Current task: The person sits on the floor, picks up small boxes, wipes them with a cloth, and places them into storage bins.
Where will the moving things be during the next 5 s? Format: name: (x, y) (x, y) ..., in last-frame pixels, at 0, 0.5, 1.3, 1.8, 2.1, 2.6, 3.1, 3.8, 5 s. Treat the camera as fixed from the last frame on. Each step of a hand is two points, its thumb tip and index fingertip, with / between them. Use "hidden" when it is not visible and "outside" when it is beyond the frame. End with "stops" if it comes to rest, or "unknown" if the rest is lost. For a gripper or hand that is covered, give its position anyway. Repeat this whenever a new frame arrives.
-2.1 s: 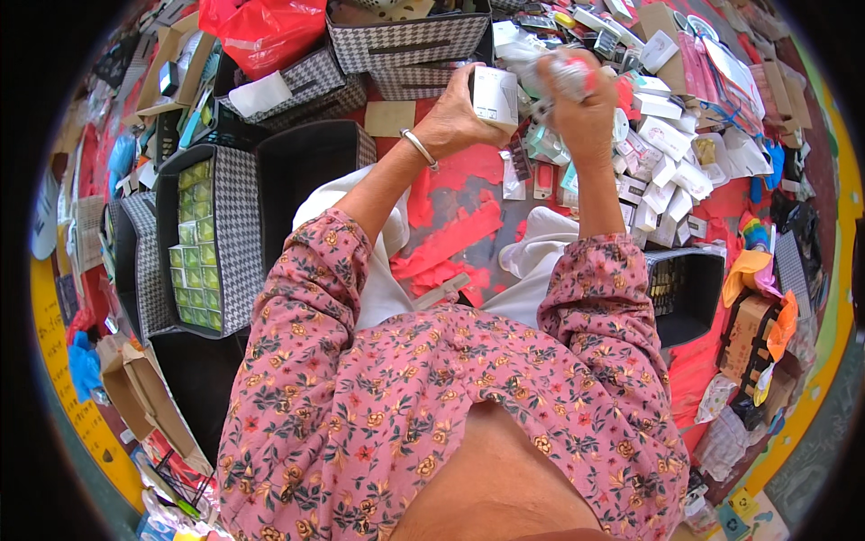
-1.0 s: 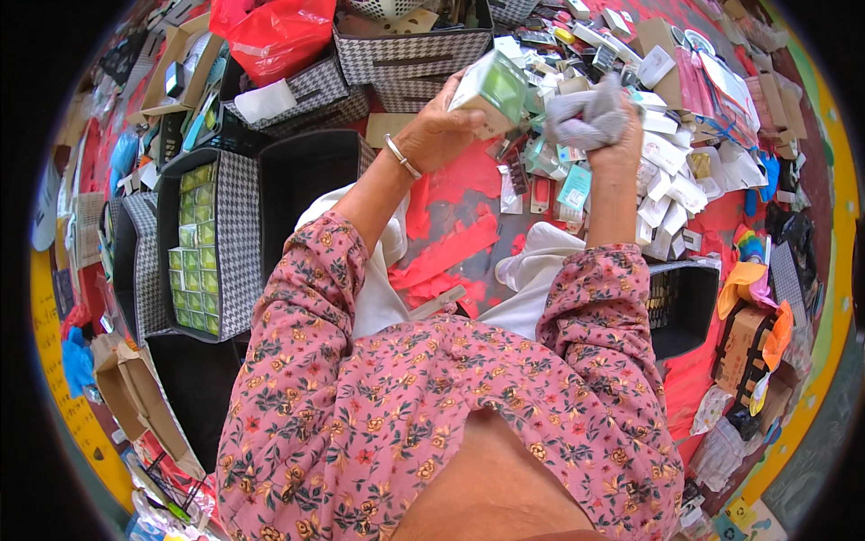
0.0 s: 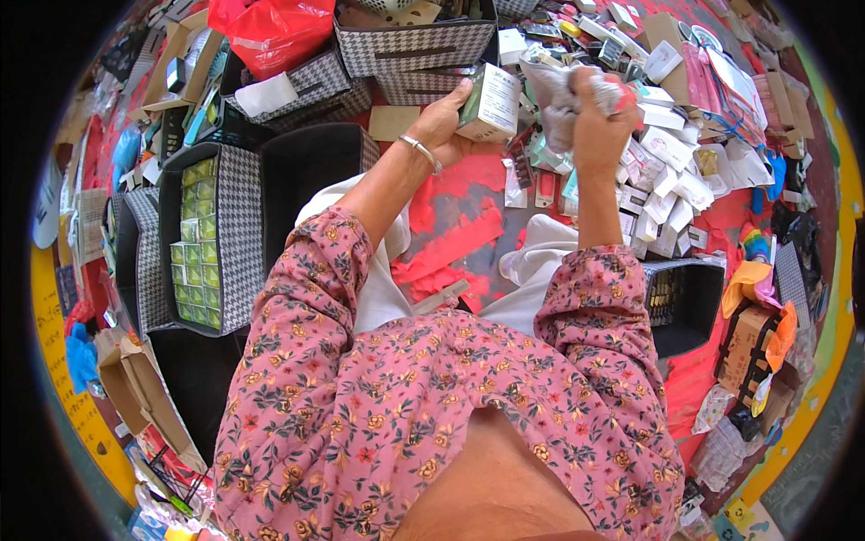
small green and white box: (489, 104) (496, 106) (482, 129) (464, 98) (466, 99) (477, 107) (513, 107) (511, 110) (481, 83)
grey wiping cloth: (561, 101) (563, 107) (511, 90) (464, 125) (548, 92) (568, 108) (594, 94) (569, 91) (505, 160)
left hand: (467, 79)/(499, 93) (466, 77)/(517, 99) (479, 90)/(499, 96) (453, 95)/(475, 92) (449, 89)/(471, 85) (462, 91)/(488, 93) (514, 132)/(490, 58) (497, 96)/(508, 79) (502, 126)/(461, 51)
right hand: (551, 84)/(563, 79) (583, 73)/(583, 77) (496, 84)/(505, 81) (467, 139)/(467, 115) (520, 99)/(529, 86) (570, 78)/(577, 81) (616, 62)/(612, 67) (553, 68)/(560, 72) (503, 107)/(508, 103)

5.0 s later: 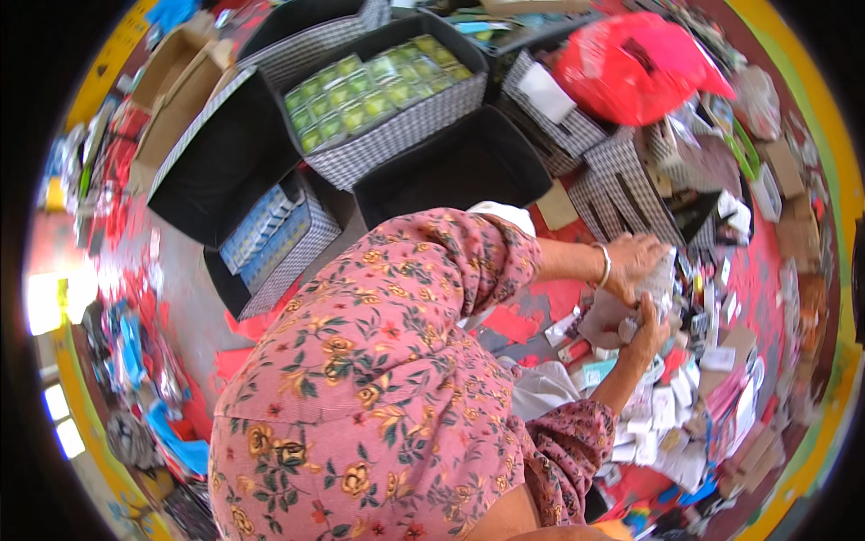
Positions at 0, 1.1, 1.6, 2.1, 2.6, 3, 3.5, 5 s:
small green and white box: (657, 275) (587, 144) (365, 47) (365, 47) (362, 55) (361, 56) hidden hidden
grey wiping cloth: (611, 319) (592, 218) (619, 308) (617, 353) (615, 347) (614, 348) (651, 383) (565, 389)
left hand: (635, 304)/(666, 246) (612, 168)/(588, 120) (390, 56)/(355, 43) (383, 52)/(346, 37) (378, 55)/(360, 47) (414, 88)/(390, 63) (473, 81)/(471, 44) (544, 338)/(565, 337)
right hand: (646, 296)/(646, 294) (584, 208)/(620, 165) (644, 301)/(652, 299) (633, 343)/(635, 343) (629, 336)/(633, 340) (631, 332)/(636, 336) (680, 397)/(679, 398) (582, 369)/(594, 390)

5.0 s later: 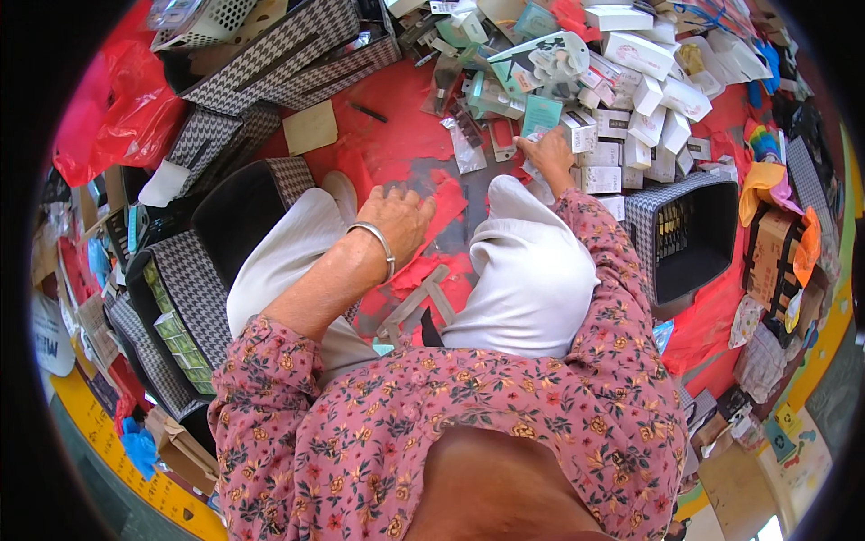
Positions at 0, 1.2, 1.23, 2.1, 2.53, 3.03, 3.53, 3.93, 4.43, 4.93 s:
grey wiping cloth: (538, 173) (550, 171) (551, 172) (550, 182) (506, 182) (506, 172) (562, 171) (547, 190) (594, 179) (547, 146)
white box with dark brown stripe: (578, 133) (578, 133) (578, 133) (578, 133) (578, 133) (578, 133) (577, 131) (570, 147) (602, 125) (493, 87)
small teal box: (542, 116) (577, 107) (577, 110) (544, 131) (504, 136) (504, 133) (491, 153) stops
left hand: (412, 234)/(427, 198) (431, 224)/(440, 193) (429, 224)/(435, 194) (431, 226)/(437, 195) (424, 229)/(436, 197) (422, 232)/(438, 200) (425, 236)/(441, 202) (430, 239)/(444, 202) (427, 198)/(454, 145) (374, 41)/(443, 59)
right hand: (520, 143)/(559, 135) (578, 148)/(568, 139) (576, 149)/(567, 139) (544, 159)/(559, 155) (496, 159)/(515, 162) (497, 156)/(520, 150) (565, 144)/(594, 137) (560, 168)/(589, 166) (613, 158)/(620, 139) (564, 118)/(538, 27)

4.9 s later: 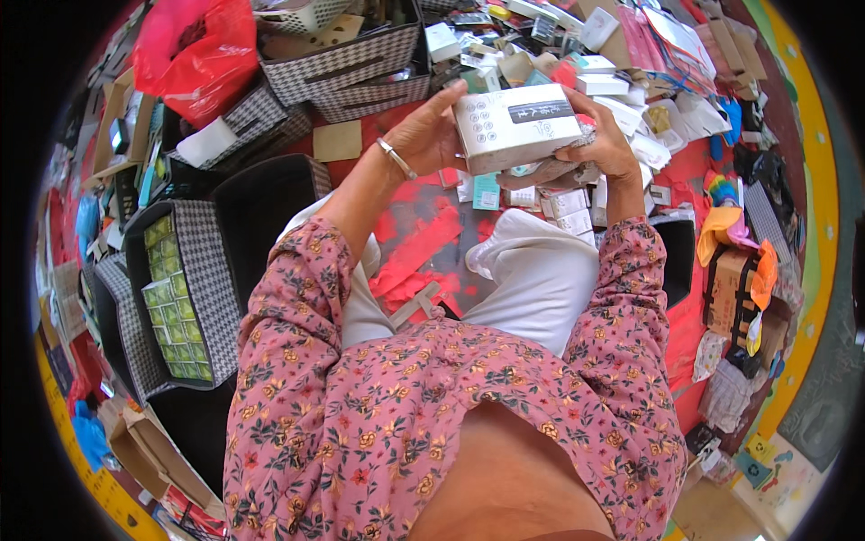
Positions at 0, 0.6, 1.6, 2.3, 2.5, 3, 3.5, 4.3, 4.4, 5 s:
grey wiping cloth: (547, 170) (516, 158) (510, 78) (542, 87) (530, 93) (508, 87) stops
white box with dark brown stripe: (518, 127) (467, 141) (445, 96) (460, 114) (460, 111) stops
left hand: (454, 80)/(484, 103) (454, 135)/(475, 131) (443, 109)/(396, 72) (452, 130)/(433, 79) (452, 129)/(429, 76) (449, 121)/(424, 74) (448, 124)/(424, 76) (437, 132)/(423, 76) stops
right hand: (561, 152)/(551, 91) (520, 147)/(487, 89) (543, 50)/(532, 46) (547, 61)/(551, 57) (545, 57)/(537, 60) (510, 58)/(500, 63) (508, 60)/(498, 64) (507, 60)/(497, 64) (505, 60)/(496, 64) (530, 53)/(518, 57)

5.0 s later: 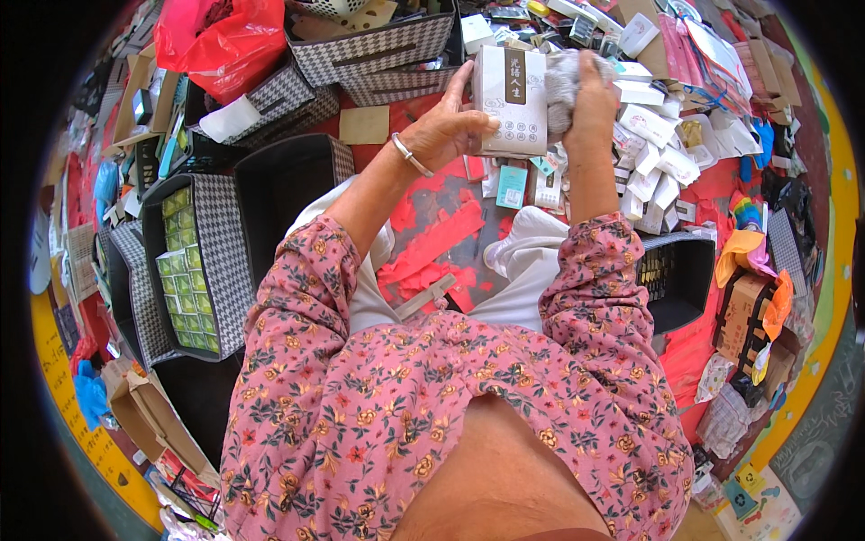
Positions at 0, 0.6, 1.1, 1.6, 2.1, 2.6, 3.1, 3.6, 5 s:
grey wiping cloth: (568, 89) (513, 114) (517, 93) (523, 116) (529, 134) (532, 69) (535, 116) (519, 127) (466, 105)
white box with dark brown stripe: (512, 100) (461, 72) (493, 60) (496, 65) (489, 88) (501, 117) (449, 74) (482, 81) (460, 67)
left hand: (494, 124)/(469, 70) (470, 94)/(421, 51) (501, 116)/(441, 29) (491, 114)/(465, 42) (476, 73)/(478, 73) (493, 94)/(482, 108) (434, 58)/(444, 74) (447, 50)/(460, 73) (447, 64)/(463, 82)
right hand: (591, 55)/(577, 58) (519, 115)/(515, 90) (480, 96)/(513, 73) (499, 116)/(516, 65) (502, 100)/(499, 91) (524, 47)/(534, 42) (523, 101)/(528, 92) (487, 112)/(503, 85) (466, 116)/(460, 89)

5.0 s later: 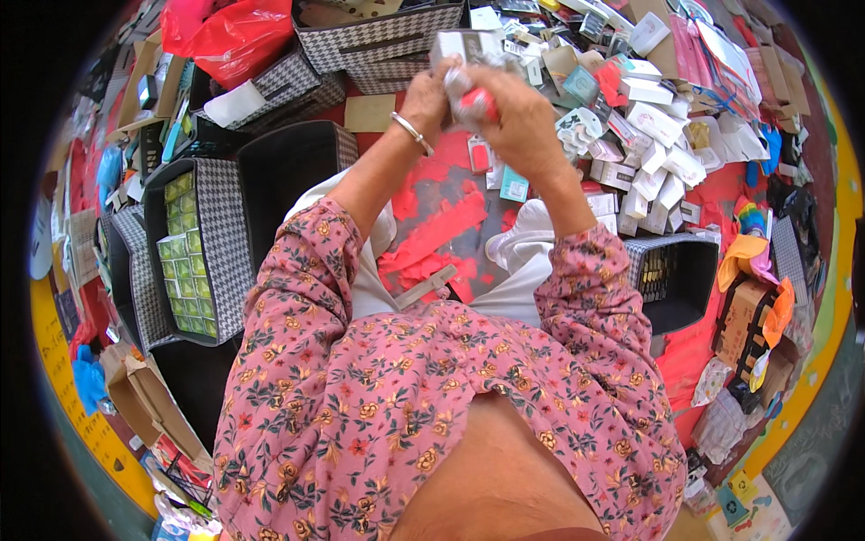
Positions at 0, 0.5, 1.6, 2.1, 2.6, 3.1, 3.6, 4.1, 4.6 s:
grey wiping cloth: (470, 95) (548, 80) (518, 138) (499, 138) (480, 139) (489, 121) (499, 103) (529, 134) (524, 145)
white box with dark brown stripe: (466, 57) (465, 74) (496, 67) (463, 56) (441, 75) (473, 42) (490, 49) (499, 87) (496, 101)
left hand: (453, 54)/(470, 72) (437, 51)/(469, 58) (481, 105)/(479, 37) (483, 81)/(463, 56) (408, 86)/(422, 59) (487, 72)/(455, 31) (495, 88)/(454, 27) (492, 112)/(490, 59) (487, 118)/(495, 76)
right hand: (470, 105)/(464, 79) (556, 63)/(567, 52) (500, 114)/(520, 58) (464, 96)/(508, 72) (467, 140)/(487, 96) (458, 95)/(500, 86) (465, 114)/(502, 77) (512, 95)/(536, 58) (510, 113)/(525, 73)

